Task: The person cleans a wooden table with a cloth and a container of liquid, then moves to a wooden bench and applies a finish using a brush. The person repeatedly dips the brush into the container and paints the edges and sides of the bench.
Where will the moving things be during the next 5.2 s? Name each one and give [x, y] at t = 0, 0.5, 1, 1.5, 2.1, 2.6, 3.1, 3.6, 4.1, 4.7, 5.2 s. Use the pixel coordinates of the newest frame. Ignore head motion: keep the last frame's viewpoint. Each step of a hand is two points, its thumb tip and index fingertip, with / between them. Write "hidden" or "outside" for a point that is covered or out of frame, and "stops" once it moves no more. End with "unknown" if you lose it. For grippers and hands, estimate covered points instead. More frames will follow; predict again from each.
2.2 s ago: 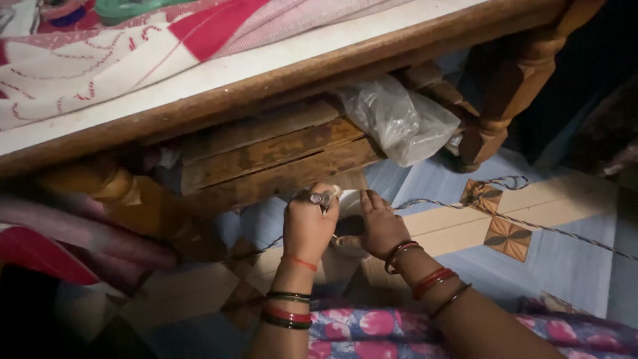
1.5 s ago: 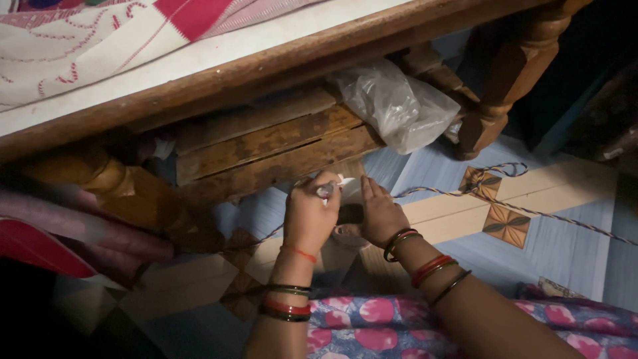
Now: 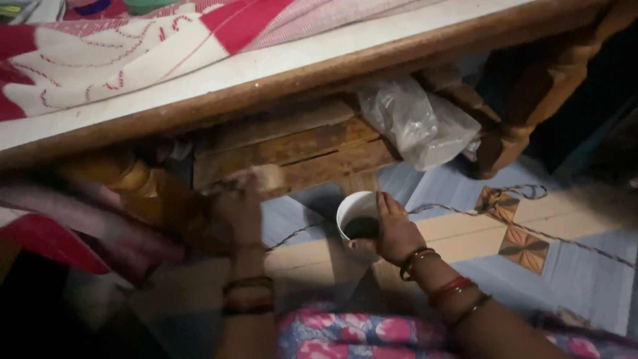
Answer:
wooden-handled paintbrush: [249, 181] [207, 149] hidden hidden [207, 162] [203, 160] [203, 159] [203, 159] [203, 158] [254, 144] [247, 144]
left hand: [253, 175]/[247, 180] [228, 148]/[217, 148] [224, 140]/[210, 137] [213, 147]/[201, 138] [220, 151]/[212, 135] [207, 145]/[199, 133] [203, 144]/[193, 133] [205, 147]/[194, 138] [206, 147]/[196, 142] [256, 144]/[260, 141] [251, 151]/[256, 147]

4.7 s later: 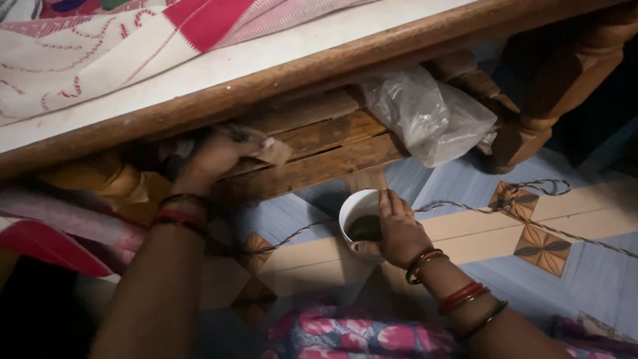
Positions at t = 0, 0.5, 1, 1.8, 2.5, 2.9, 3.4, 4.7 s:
wooden-handled paintbrush: [254, 143] [247, 143] [241, 144] [248, 144] [239, 149] [233, 150] [244, 157] [479, 141]
white plastic container: [364, 222] [363, 223] [362, 223] [364, 223] [365, 223] [365, 222] [370, 227] [398, 236]
left hand: [257, 143]/[261, 139] [252, 151]/[257, 145] [251, 149]/[253, 145] [253, 150]/[255, 148] [241, 152]/[234, 148] [241, 156]/[236, 152] [245, 163]/[242, 167] [279, 176]/[226, 49]
right hand: [355, 250]/[386, 187] [356, 250]/[385, 188] [355, 251]/[384, 187] [357, 252]/[387, 189] [358, 251]/[387, 188] [358, 250]/[387, 186] [367, 245]/[388, 182] [471, 157]/[469, 118]

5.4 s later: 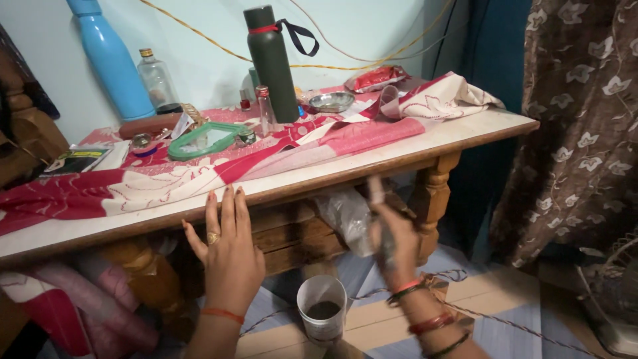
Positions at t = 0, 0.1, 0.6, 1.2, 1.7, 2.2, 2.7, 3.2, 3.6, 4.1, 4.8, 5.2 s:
wooden-handled paintbrush: [382, 221] [346, 236] [464, 196] [477, 200] [493, 208] [484, 195] [485, 203] [485, 207] [480, 201] [493, 200] [524, 174] [376, 229]
left hand: [252, 248]/[238, 192] [252, 247]/[238, 193] [253, 245]/[237, 192] [344, 215]/[350, 160] [362, 199]/[368, 152] [363, 201]/[366, 152] [364, 198]/[367, 151] [364, 199]/[366, 152] [364, 198]/[368, 151] [362, 198]/[367, 150] [360, 204]/[366, 155] [276, 220]/[280, 172]
right hand: [377, 223]/[372, 203] [344, 243]/[341, 222] [457, 198]/[454, 186] [489, 200]/[479, 191] [510, 209]/[496, 197] [502, 191]/[488, 186] [504, 203]/[488, 198] [500, 203]/[485, 197] [495, 199]/[481, 197] [508, 191]/[491, 188] [526, 174]/[535, 154] [380, 245]/[381, 207]

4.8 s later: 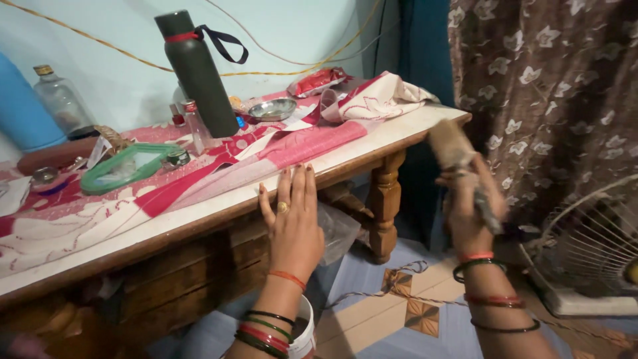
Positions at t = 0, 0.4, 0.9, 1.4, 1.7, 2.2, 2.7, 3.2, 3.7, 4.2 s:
wooden-handled paintbrush: [465, 174] [320, 253] [286, 262] outside outside outside outside outside outside outside
left hand: [306, 221]/[306, 168] [208, 253]/[206, 199] [86, 336]/[8, 289] outside outside outside outside outside/[51, 344] outside outside
right hand: [466, 174]/[473, 152] [326, 270]/[322, 228] [287, 274]/[287, 227] outside outside/[97, 333] outside/[194, 325] [244, 303]/[227, 246] [245, 303]/[224, 251] [245, 306]/[221, 261] [244, 304]/[224, 270]

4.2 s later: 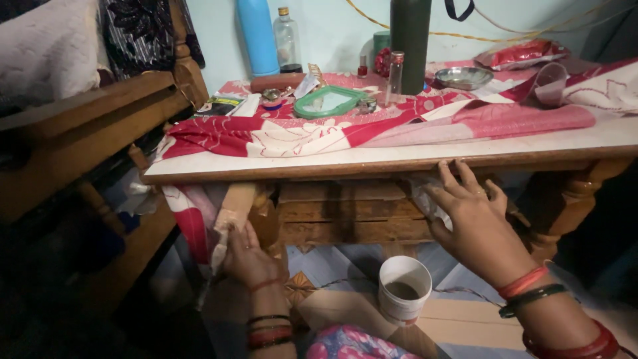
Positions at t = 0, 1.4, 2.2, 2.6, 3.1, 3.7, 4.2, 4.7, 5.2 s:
wooden-handled paintbrush: [225, 234] [239, 237] [297, 218] [274, 222] [369, 218] [319, 228] [463, 235] [530, 246] [556, 190]
left hand: [231, 229]/[231, 221] [249, 233]/[247, 221] [314, 201]/[306, 193] [284, 205]/[278, 200] [386, 203]/[380, 185] [332, 211]/[324, 195] [497, 234]/[489, 217] [522, 254]/[527, 247] [446, 210]/[439, 200]
right hand: [435, 222]/[426, 190] [429, 222]/[422, 198] [433, 227]/[426, 206] [436, 229]/[425, 205] [443, 234]/[429, 207] [464, 249]/[450, 212] [515, 256]/[513, 204] [530, 263]/[541, 228] [540, 205]/[541, 189]

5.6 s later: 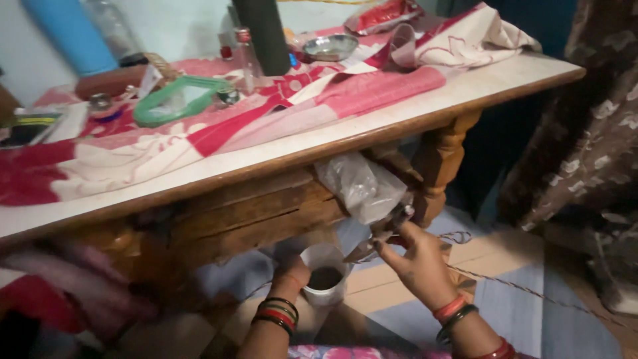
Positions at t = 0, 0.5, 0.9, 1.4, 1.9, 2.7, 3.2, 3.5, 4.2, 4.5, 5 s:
wooden-handled paintbrush: [381, 232] [420, 237] [522, 259] [561, 295] hidden hidden hidden hidden [548, 310] stops
white plastic container: [323, 274] [365, 276] [488, 288] [548, 301] [523, 297] stops
red and white floral tablecloth: [244, 112] [244, 112] [244, 112] [244, 112] [244, 112] [246, 117] [236, 115] [237, 108] [233, 107] [242, 131] [280, 195]
left hand: [306, 268]/[302, 264] [345, 268]/[342, 266] [465, 277]/[464, 267] [524, 288]/[515, 278] [319, 136]/[320, 120] [248, 122]/[246, 120] [265, 155]/[265, 131] [276, 154]/[274, 123] [309, 167]/[303, 112] [355, 208]/[354, 152] [543, 345]/[563, 292]
right hand: [378, 245]/[381, 231] [417, 244]/[416, 232] [525, 260]/[524, 251] [549, 300]/[557, 296] [498, 228]/[502, 201] [371, 135]/[368, 122] [393, 84]/[378, 75] [436, 57]/[438, 50] [526, 136]/[528, 117] [539, 178]/[544, 148] outside

